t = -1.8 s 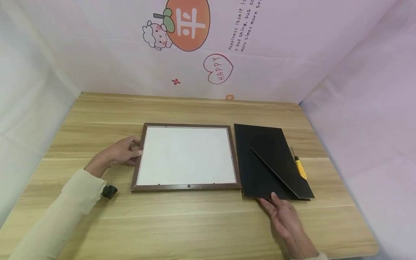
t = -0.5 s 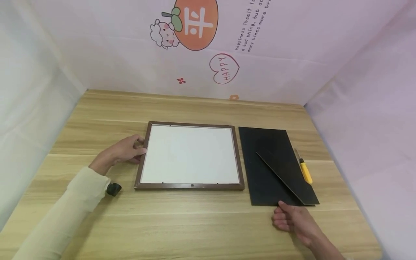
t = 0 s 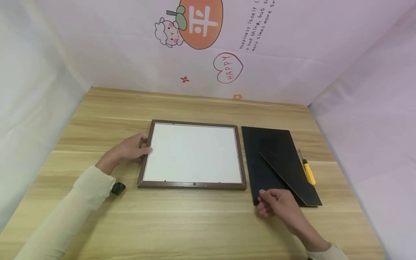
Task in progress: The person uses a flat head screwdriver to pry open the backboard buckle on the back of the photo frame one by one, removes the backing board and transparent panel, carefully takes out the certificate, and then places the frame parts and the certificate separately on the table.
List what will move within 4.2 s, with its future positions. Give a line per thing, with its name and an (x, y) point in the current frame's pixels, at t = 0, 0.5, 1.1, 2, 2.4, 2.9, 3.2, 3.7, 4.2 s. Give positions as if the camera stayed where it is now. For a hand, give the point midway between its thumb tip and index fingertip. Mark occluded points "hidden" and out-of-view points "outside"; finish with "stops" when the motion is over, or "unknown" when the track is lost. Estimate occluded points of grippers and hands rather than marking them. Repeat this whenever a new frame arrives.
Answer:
right hand: (263, 196) (243, 176) (234, 168) (232, 168) (232, 168) (224, 169) (220, 169) (218, 170) (218, 176)

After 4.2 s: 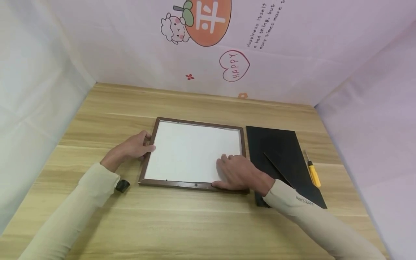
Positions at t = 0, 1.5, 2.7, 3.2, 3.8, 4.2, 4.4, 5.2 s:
pink-bordered certificate: (194, 152) (194, 147) (219, 114) (228, 98) (216, 100) (208, 95) (206, 97) (202, 104)
left hand: (157, 143) (157, 145) (155, 153) stops
right hand: (222, 175) (234, 155) (261, 105) (260, 84) (243, 73) (238, 78) (237, 80) (236, 88)

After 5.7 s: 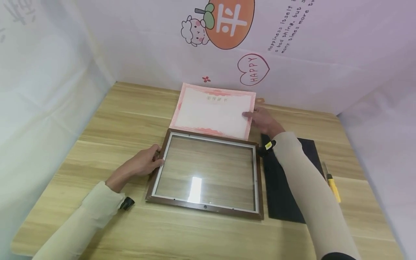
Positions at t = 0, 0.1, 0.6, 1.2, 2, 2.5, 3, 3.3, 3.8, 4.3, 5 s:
right hand: (247, 112) (247, 117) (250, 122) (253, 123) (254, 118) (228, 153) (219, 177) (218, 181) (214, 184) (212, 183) (211, 190)

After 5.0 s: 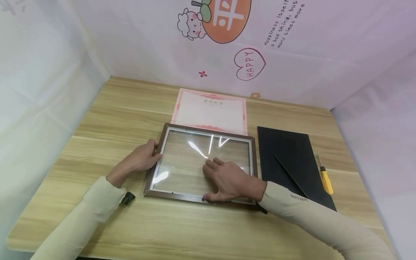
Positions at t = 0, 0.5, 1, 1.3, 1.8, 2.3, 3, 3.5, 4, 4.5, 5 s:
transparent panel: (203, 165) (203, 166) (204, 165) (205, 164) (209, 157) (217, 141) (219, 124) (192, 113) (150, 110) (132, 114) (131, 116)
right hand: (209, 183) (212, 189) (214, 188) (217, 187) (229, 176) (253, 147) (262, 113) (232, 89) (190, 89) (163, 99) (158, 105)

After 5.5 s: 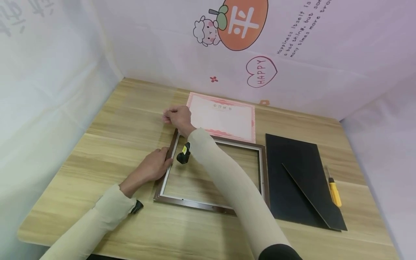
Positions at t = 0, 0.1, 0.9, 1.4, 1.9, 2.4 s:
right hand: (168, 112) (169, 114) (171, 124) stops

